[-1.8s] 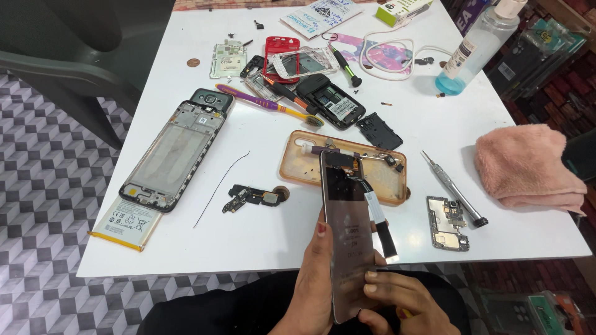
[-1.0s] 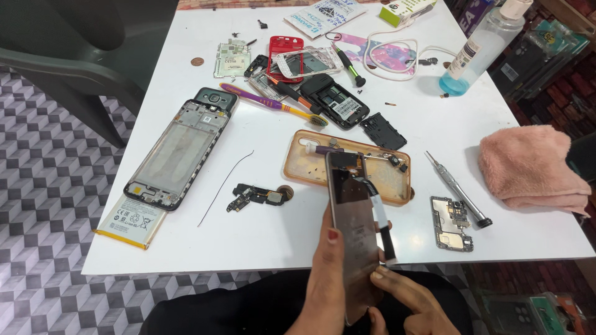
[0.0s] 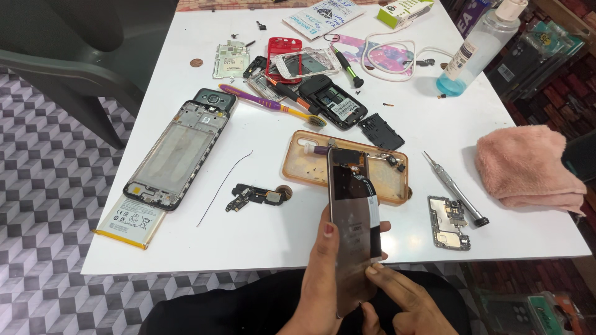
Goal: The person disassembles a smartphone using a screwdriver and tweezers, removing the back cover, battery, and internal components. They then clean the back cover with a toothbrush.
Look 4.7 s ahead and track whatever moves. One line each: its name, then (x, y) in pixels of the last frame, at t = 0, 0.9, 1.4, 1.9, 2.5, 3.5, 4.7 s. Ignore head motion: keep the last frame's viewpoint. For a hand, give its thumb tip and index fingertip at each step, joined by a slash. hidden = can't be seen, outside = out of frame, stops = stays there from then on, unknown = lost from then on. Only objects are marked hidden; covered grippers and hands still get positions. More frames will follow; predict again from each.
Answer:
phone display panel with flex cable: (354, 231) (299, 204) (293, 202) (294, 202) (287, 204) (287, 203) (292, 202)
yellow and pink toothbrush: hidden hidden (365, 295) (367, 295) (369, 283) (375, 279) (377, 292)
left hand: (323, 222)/(350, 202) (259, 201)/(302, 163) (251, 198)/(288, 160) (251, 198)/(288, 161) (241, 205)/(286, 166) (240, 205)/(286, 166) (243, 203)/(291, 165)
right hand: (369, 306)/outside (378, 320)/(397, 316) (377, 308)/(375, 299) (377, 305)/(381, 295) (378, 293)/(380, 289) (384, 286)/(386, 286) (388, 300)/(390, 298)

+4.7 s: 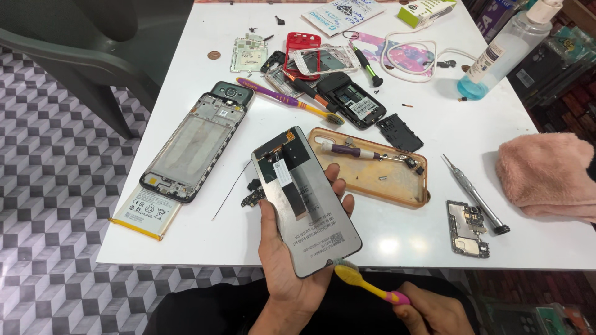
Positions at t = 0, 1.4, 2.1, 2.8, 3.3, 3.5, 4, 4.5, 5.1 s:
phone display panel with flex cable: (306, 202) (253, 214) (255, 217) (263, 214) (327, 206) (338, 211) (312, 207) (306, 202) (308, 186)
yellow and pink toothbrush: (386, 295) (391, 298) (394, 298) (393, 297) (443, 259) (430, 261) (397, 287) (378, 303) (355, 309)
left hand: (258, 201)/(306, 165) (214, 252)/(267, 175) (214, 257)/(267, 176) (222, 251)/(275, 178) (279, 199)/(334, 170) (299, 202)/(355, 179) (253, 201)/(338, 178) (257, 200)/(311, 160) (269, 190)/(295, 147)
right hand: (397, 304)/(398, 302) (401, 308)/(401, 318) (404, 306)/(402, 317) (400, 307)/(402, 317) (441, 281)/(428, 255) (426, 285)/(420, 257) (404, 310)/(401, 282) (389, 316)/(376, 288) (361, 318)/(355, 294)

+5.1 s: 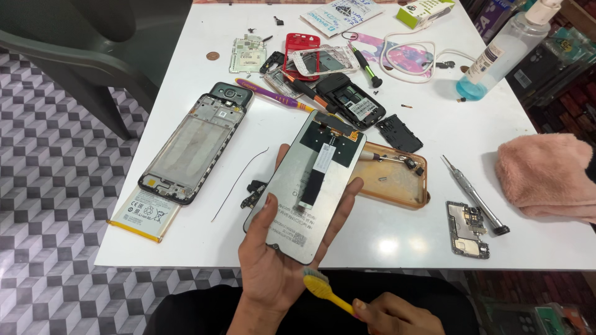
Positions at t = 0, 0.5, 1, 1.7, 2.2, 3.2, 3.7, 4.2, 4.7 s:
phone display panel with flex cable: (306, 186) (306, 187) (325, 190) (344, 203) (345, 203) (344, 203) (346, 210) (343, 209) (347, 235)
yellow and pink toothbrush: (354, 310) (357, 308) (362, 301) (394, 277) (396, 270) (370, 294) (392, 286) (394, 275) (460, 259)
left hand: (267, 190)/(293, 147) (265, 193)/(290, 146) (261, 187)/(304, 143) (269, 189)/(325, 167) (271, 188)/(324, 166) (271, 187)/(325, 168) (270, 188)/(326, 168) (264, 186)/(327, 166) (278, 242)/(339, 207)
right hand: (360, 318)/(354, 295) (364, 317)/(358, 298) (374, 317)/(364, 290) (399, 308)/(398, 282) (414, 300)/(405, 275) (381, 310)/(369, 285) (412, 301)/(398, 277) (412, 303)/(403, 279) (453, 286)/(466, 252)

